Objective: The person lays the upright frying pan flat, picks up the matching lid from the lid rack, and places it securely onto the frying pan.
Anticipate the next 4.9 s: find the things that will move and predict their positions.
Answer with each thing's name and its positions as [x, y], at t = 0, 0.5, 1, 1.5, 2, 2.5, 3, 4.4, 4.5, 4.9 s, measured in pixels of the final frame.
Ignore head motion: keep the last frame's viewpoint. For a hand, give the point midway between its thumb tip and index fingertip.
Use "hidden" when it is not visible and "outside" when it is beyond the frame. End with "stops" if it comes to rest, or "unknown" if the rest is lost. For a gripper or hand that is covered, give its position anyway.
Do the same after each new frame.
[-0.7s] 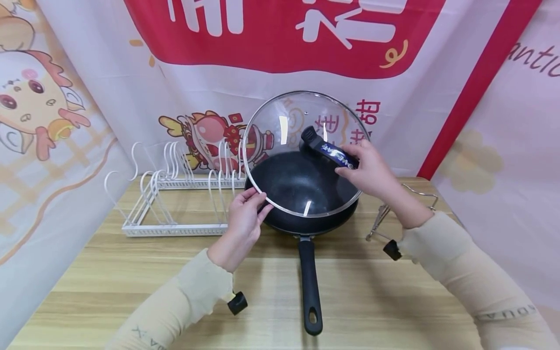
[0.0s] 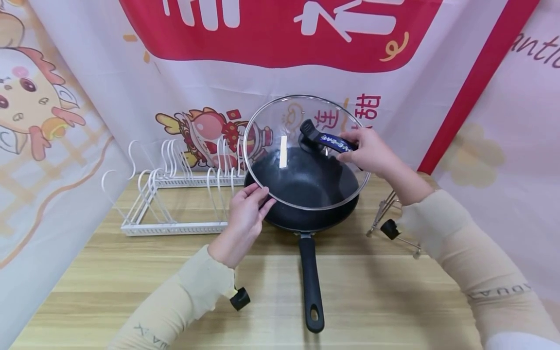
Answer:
glass pan lid with black handle: [307, 152] [309, 153] [309, 155] [309, 158] [307, 163] [306, 165] [305, 168] [304, 176] stops
left hand: [260, 186] [260, 185] [261, 184] [261, 185] [261, 189] [260, 191] [260, 194] [260, 201] stops
right hand: [332, 147] [330, 144] [328, 141] [328, 142] [324, 146] [322, 149] [321, 151] [317, 161] stops

